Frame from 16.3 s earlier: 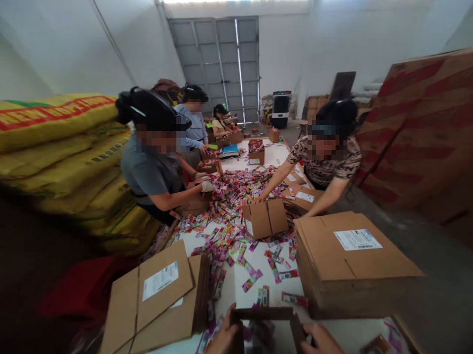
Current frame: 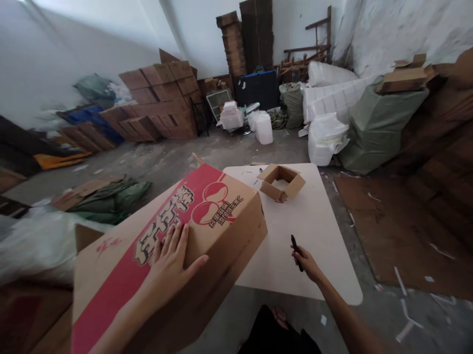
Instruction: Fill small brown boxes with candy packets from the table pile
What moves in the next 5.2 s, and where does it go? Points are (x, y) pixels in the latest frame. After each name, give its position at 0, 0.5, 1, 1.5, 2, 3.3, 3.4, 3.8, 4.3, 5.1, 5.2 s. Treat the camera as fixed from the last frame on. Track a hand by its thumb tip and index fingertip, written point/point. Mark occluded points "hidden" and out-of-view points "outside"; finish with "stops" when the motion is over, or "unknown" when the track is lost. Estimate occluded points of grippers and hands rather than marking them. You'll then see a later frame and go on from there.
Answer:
large cardboard carton with red print: (170, 258) (180, 247) (186, 244) (193, 239) (193, 242) (179, 258) (177, 261) (174, 258) (169, 269) (163, 277) (160, 279)
black utility knife: (296, 253) (283, 229) (277, 220) (276, 220) (280, 234) hidden hidden (225, 279) (212, 311) outside outside
left hand: (201, 255)/(183, 228) (203, 254)/(186, 224) (201, 254)/(189, 222) (201, 252)/(190, 220) (202, 253)/(189, 220) (208, 250)/(187, 224) (209, 246)/(187, 222) (209, 243)/(187, 222) (199, 272)/(188, 235) (154, 338)/(156, 292) (154, 338)/(156, 292)
right hand: (296, 250)/(291, 248) (280, 229)/(278, 231) (273, 220)/(270, 222) (275, 223)/(270, 222) (278, 232)/(274, 233) unknown

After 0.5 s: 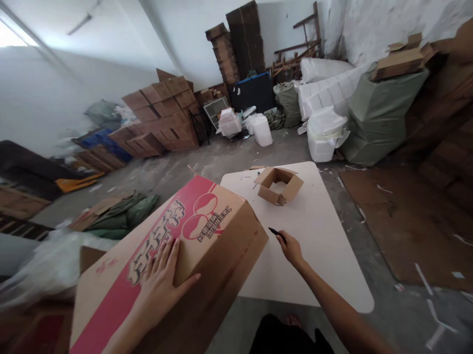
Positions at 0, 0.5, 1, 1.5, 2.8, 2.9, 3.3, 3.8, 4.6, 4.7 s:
large cardboard carton with red print: (170, 265) (176, 262) (183, 256) (182, 260) (170, 277) (168, 279) (165, 277) (159, 290) (151, 299) (148, 301)
black utility knife: (279, 236) (272, 227) (272, 227) (279, 241) hidden hidden (221, 294) (208, 329) outside outside
left hand: (193, 271)/(176, 240) (192, 271)/(178, 239) (192, 269)/(179, 237) (192, 270)/(178, 237) (198, 266)/(178, 240) (199, 262)/(178, 238) (199, 259)/(177, 238) (187, 292)/(178, 253) outside/(145, 315) outside/(145, 315)
right hand: (278, 236)/(276, 237) (269, 227)/(268, 229) (272, 229)/(268, 228) (277, 238)/(274, 239) unknown

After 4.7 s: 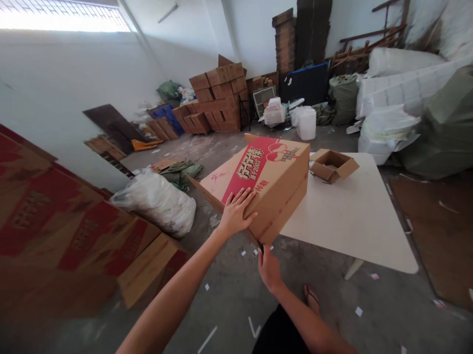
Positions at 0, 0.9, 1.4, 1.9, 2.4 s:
black utility knife: (262, 251) (344, 226) (368, 215) stops
left hand: (256, 214)/(255, 193) (250, 213)/(250, 191) (266, 185)/(257, 173) (267, 182)/(254, 169) (286, 168)/(265, 158)
right hand: (261, 251)/(259, 251) (337, 236)/(333, 229) (327, 194)/(328, 188) (307, 177)/(308, 179) (310, 180)/(309, 187)

